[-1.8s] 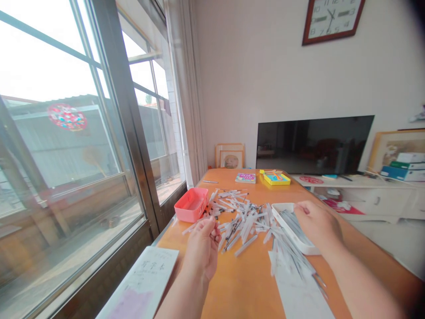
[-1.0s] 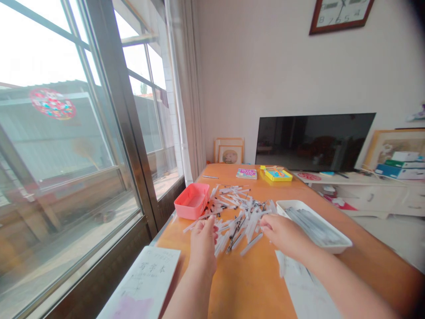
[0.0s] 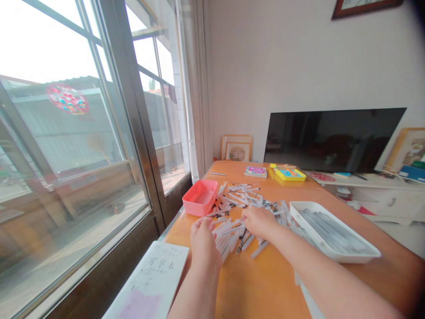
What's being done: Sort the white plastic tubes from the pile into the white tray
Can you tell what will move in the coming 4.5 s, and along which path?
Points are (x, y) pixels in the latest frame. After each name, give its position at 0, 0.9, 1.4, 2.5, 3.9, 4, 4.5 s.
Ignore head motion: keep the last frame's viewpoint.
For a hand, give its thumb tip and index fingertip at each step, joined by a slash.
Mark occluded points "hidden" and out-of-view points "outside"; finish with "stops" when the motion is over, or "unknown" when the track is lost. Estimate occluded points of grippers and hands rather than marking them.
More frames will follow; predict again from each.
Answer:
translucent white pen tube: hidden hidden (214, 213) (225, 215) (235, 218) stops
left hand: (210, 218)/(208, 218) (211, 217)/(209, 218) (227, 213)/(230, 219) (238, 216)/(237, 225) (246, 224)/(243, 234) stops
right hand: (248, 219)/(244, 222) (236, 221)/(232, 222) (243, 221)/(239, 220) (276, 240)/(271, 244) (269, 234)/(266, 236) (271, 238)/(266, 238) (268, 242)/(258, 238)

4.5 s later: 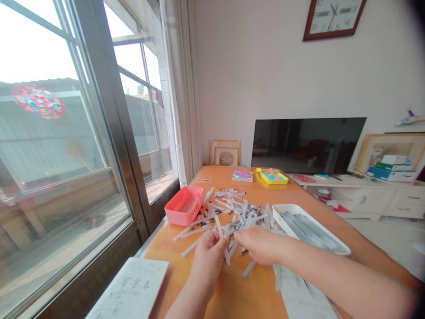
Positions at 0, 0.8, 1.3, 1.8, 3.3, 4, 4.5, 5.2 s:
translucent white pen tube: (220, 229) (228, 235) (218, 236) (236, 233) (243, 244) (248, 243) (225, 233) (217, 231)
left hand: (230, 234)/(226, 244) (238, 238)/(235, 249) (224, 232)/(222, 237) (242, 244)/(242, 249) (241, 252)/(240, 261) (251, 256)/(253, 265) (229, 244)/(232, 239) (221, 241)/(224, 234)
right hand: (252, 249)/(241, 246) (242, 246)/(240, 243) (240, 259)/(224, 248) (277, 206)/(268, 213) (271, 207)/(266, 216) (257, 217)/(247, 223) (265, 226)/(261, 225) (231, 220)/(230, 217)

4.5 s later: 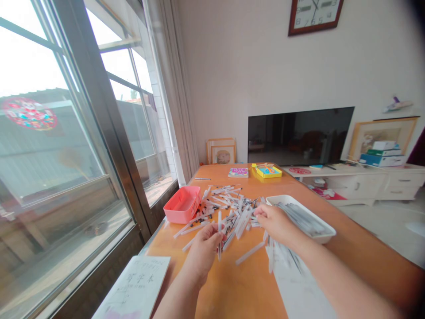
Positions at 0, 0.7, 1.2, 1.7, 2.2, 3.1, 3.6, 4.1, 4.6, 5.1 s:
translucent white pen tube: (220, 226) (213, 225) (213, 225) (221, 227) (248, 247) (258, 257) (259, 258) stops
small black pen tip: hidden hidden hidden (250, 205) (268, 239) (268, 251) (269, 253) hidden hidden hidden
left hand: (224, 235)/(227, 231) (216, 234)/(219, 227) (217, 234)/(219, 229) (224, 239)/(228, 236) (251, 252)/(250, 262) (259, 265)/(258, 274) (258, 266)/(259, 277) (261, 266)/(259, 281) (261, 266)/(261, 278) (261, 266)/(259, 281)
right hand: (258, 217)/(254, 217) (227, 215)/(227, 212) (228, 220)/(228, 217) (251, 202)/(252, 203) (272, 238)/(269, 238) (270, 253)/(267, 251) (270, 254)/(268, 254) (269, 248)/(280, 268) (271, 245)/(281, 267) (272, 243)/(282, 267)

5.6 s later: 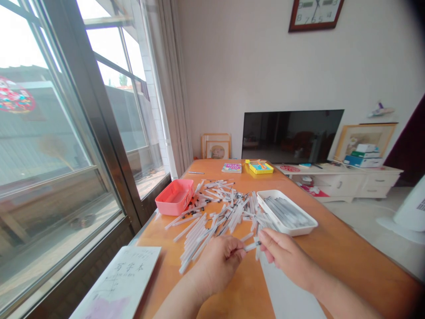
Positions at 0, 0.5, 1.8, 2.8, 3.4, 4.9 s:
translucent white pen tube: (249, 248) (250, 249) (232, 225) (186, 220) (184, 220) (207, 222)
left hand: (247, 252)/(243, 266) (245, 256)/(243, 264) (233, 233)/(232, 240) (185, 213)/(186, 218) (182, 211)/(182, 217) (199, 211)/(199, 219)

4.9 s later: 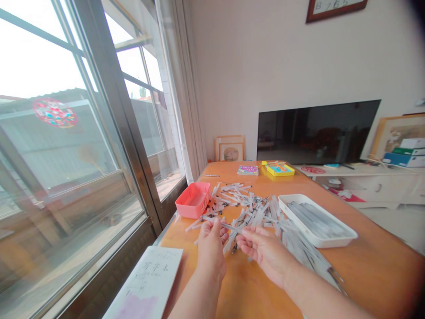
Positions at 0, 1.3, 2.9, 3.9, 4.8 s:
translucent white pen tube: (227, 226) (234, 222) (302, 211) hidden hidden
left hand: (219, 215)/(219, 223) (226, 218)/(223, 220) (213, 214)/(209, 216) (228, 244)/(229, 242) (227, 244)/(232, 242)
right hand: (242, 230)/(244, 232) (256, 219)/(252, 220) (305, 216)/(309, 219) (270, 236)/(266, 237) (256, 229)/(251, 231)

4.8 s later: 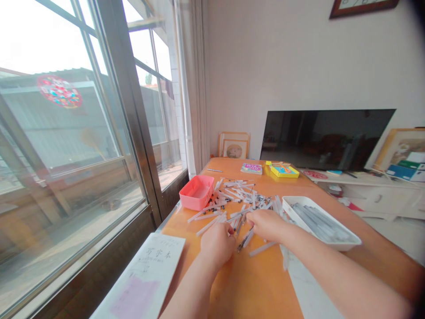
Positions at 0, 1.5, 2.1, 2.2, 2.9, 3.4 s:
translucent white pen tube: (230, 227) (241, 223) (230, 220) stops
left hand: (230, 237)/(234, 236) (242, 227)/(244, 230) (233, 223)/(235, 222) stops
right hand: (259, 226)/(253, 228) (263, 220)/(259, 213) (265, 215)/(261, 214) (266, 212)/(262, 212) (269, 216)/(268, 218) (267, 224)/(273, 232)

